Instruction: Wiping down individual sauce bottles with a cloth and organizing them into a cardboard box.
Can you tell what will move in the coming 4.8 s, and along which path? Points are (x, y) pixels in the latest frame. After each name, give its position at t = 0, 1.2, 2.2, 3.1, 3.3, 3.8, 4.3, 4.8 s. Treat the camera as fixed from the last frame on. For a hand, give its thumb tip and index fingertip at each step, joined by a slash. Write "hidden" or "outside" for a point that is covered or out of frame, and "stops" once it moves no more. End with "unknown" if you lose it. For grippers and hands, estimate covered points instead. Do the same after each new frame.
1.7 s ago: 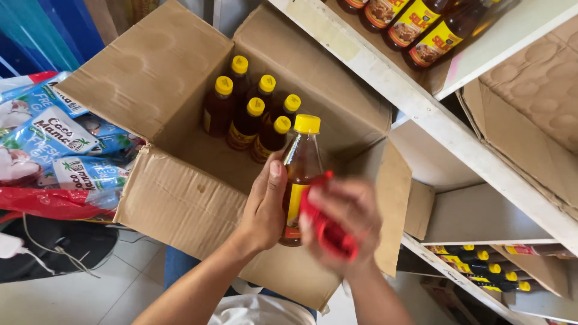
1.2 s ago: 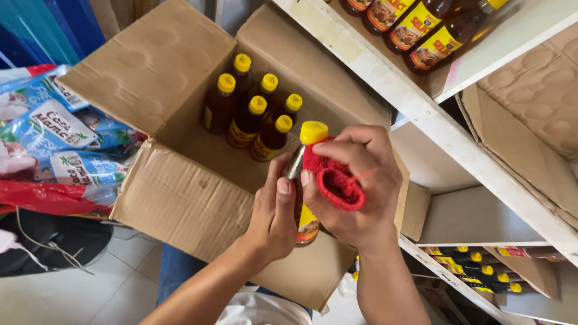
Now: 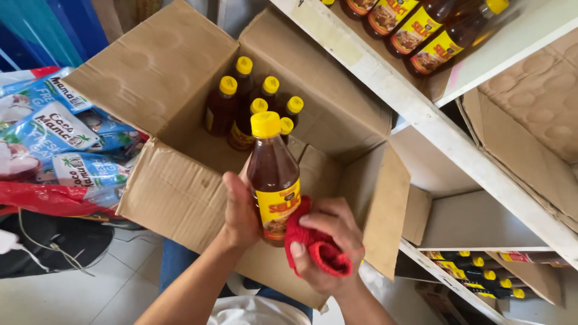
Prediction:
red cloth: (316, 244) (347, 214) (344, 210) (320, 254) (297, 258) (312, 208) (318, 193) (324, 199)
yellow-capped sauce bottle: (274, 181) outside (349, 9) stops
yellow-capped sauce bottle: (284, 129) (284, 129) (290, 135) (286, 184) (283, 192) (284, 184) stops
left hand: (226, 179)/(277, 144) outside (283, 145)/(276, 113) (288, 135)/(285, 114) (292, 143)/(302, 142) (314, 142)/(316, 130) (297, 131)/(314, 139) (307, 142)/(309, 152)
right hand: (293, 248)/(301, 220) (334, 221)/(344, 197) (331, 216)/(342, 192) (322, 249)/(336, 236) (275, 269)/(290, 240) (290, 212)/(295, 189) (298, 192)/(303, 173) (310, 196)/(307, 180)

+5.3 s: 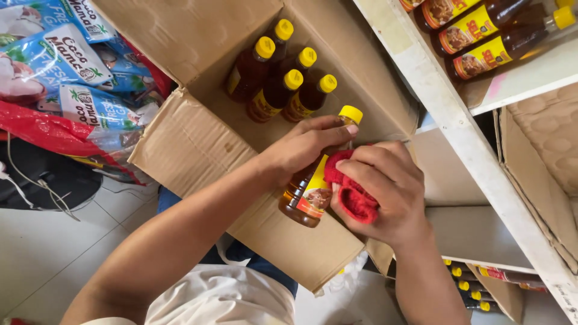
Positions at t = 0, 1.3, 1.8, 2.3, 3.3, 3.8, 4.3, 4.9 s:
red cloth: (350, 188) (377, 174) (387, 141) (380, 137) (353, 204) (350, 202) (350, 198) (343, 202)
yellow-capped sauce bottle: (319, 169) (321, 175) (321, 179) (318, 193) (322, 176) (318, 181) stops
left hand: (349, 131)/(357, 138) (331, 130)/(348, 140) (332, 136)/(350, 140) (333, 153)/(356, 142) (330, 128)/(335, 137) (340, 134)/(345, 137) (344, 135)/(349, 141) (346, 132)/(347, 147)
right hand: (335, 186)/(339, 166) (352, 164)/(364, 149) (367, 136)/(378, 116) (351, 175)/(342, 114) (327, 192)/(340, 172) (326, 194)/(346, 175) (329, 187)/(339, 176) (322, 189)/(331, 176)

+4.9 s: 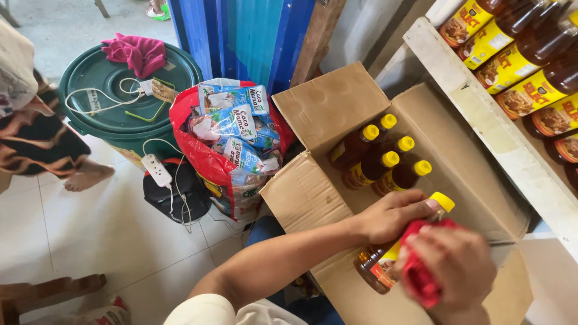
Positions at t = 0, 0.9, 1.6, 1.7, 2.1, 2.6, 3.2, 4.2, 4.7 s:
red cloth: (421, 265) (443, 233) (434, 247) (444, 240) (412, 267) (455, 238) (424, 226) (428, 249) (434, 301)
yellow-capped sauce bottle: (400, 246) (392, 231) (392, 234) (394, 232) (394, 229) (397, 242) (392, 237) (389, 229) (399, 232)
left hand: (430, 206)/(431, 220) (416, 195)/(427, 202) (410, 190)/(417, 217) (413, 199)/(412, 223) (417, 192)/(422, 201) (418, 207)/(430, 210) (416, 177)/(425, 203) (405, 182)/(414, 197) (410, 183)/(428, 199)
right hand: (401, 250)/(411, 237) (419, 219)/(427, 210) (405, 236)/(417, 220) (420, 226)/(427, 215) (393, 273)/(400, 253) (431, 223)/(447, 211) (410, 215)/(420, 200) (409, 232)/(418, 224) (413, 288)/(433, 273)

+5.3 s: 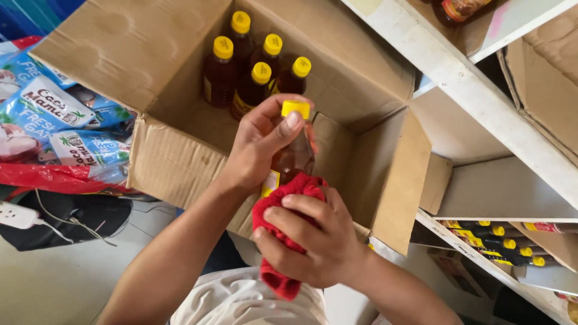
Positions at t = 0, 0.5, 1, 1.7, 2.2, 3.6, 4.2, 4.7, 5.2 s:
red cloth: (287, 230) (318, 213) (332, 187) (314, 207) (357, 173) (362, 216) (388, 190) (401, 192) (414, 223)
yellow-capped sauce bottle: (289, 158) (284, 175) (282, 173) (291, 166) (308, 220) (275, 174) (289, 199) (335, 189) (366, 276)
left hand: (297, 121)/(306, 105) (292, 121)/(308, 111) (279, 112)/(300, 107) (297, 152)/(283, 136) (249, 183)/(292, 208) (175, 81)/(227, 111) (271, 211)/(300, 153) (324, 214)/(305, 158) (350, 314)/(372, 280)
right hand: (260, 231)/(256, 232) (293, 208)/(301, 188) (313, 173)/(321, 164) (286, 200)/(311, 179) (327, 175)/(321, 150) (318, 241)/(368, 194) (381, 222)/(418, 142) (340, 203)/(401, 144) (409, 271)/(401, 157)

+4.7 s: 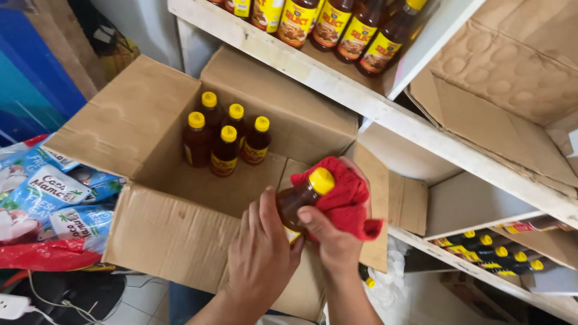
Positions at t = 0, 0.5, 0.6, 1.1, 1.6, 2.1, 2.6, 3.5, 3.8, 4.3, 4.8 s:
red cloth: (343, 199) (354, 219) (350, 230) (364, 215) (323, 241) (336, 197) (331, 202) (325, 202) (324, 200) (330, 197) (340, 214)
yellow-capped sauce bottle: (296, 208) (332, 275) (340, 284) (307, 257) (283, 239) (296, 249) (288, 243) (269, 178) (278, 170) (289, 159) (318, 85)
left hand: (297, 235)/(268, 188) (323, 310)/(339, 279) (320, 311)/(337, 282) (318, 298)/(321, 261) (287, 254)/(274, 214) (284, 265)/(280, 225) (284, 264)/(278, 214) (304, 205)/(283, 164) (316, 195)/(290, 155) (323, 188)/(291, 148) (285, 107)/(285, 75)
right hand: (297, 216)/(337, 163) (356, 257)/(336, 172) (353, 259)/(336, 176) (341, 260)/(341, 173) (302, 238)/(295, 209) (332, 196)/(310, 173) (326, 219)/(308, 184) (312, 202)/(300, 178) (299, 190)/(304, 188) (315, 184)/(310, 186) (326, 213)/(333, 186)

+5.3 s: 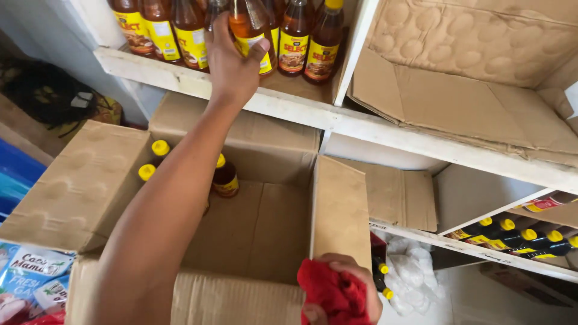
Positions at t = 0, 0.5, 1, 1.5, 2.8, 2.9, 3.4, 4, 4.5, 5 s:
red cloth: (332, 292) (336, 288) (330, 289) (330, 295) (297, 298) (292, 299) outside outside (291, 273) (264, 323)
yellow-capped sauce bottle: (252, 32) (250, 35) (243, 87) stops
yellow-capped sauce bottle: (169, 196) (169, 196) (169, 196) (169, 196) (254, 284) (253, 286) (244, 264) (241, 262) (249, 270) (241, 257)
left hand: (263, 45)/(231, 13) (258, 58)/(231, 36) (231, 59)/(207, 48) (183, 194)/(178, 183) (255, 234)/(281, 224) (255, 233)/(278, 223) (241, 213)/(260, 214) (234, 209)/(255, 208) (254, 227)/(268, 209) (243, 219)/(261, 208)
right hand: (305, 305)/(334, 266) (343, 291)/(340, 274) (318, 319)/(334, 272) (312, 314)/(334, 258) (271, 282)/(280, 260) (266, 286)/(275, 261) outside/(241, 322) outside/(246, 319) (262, 264)/(264, 245) outside

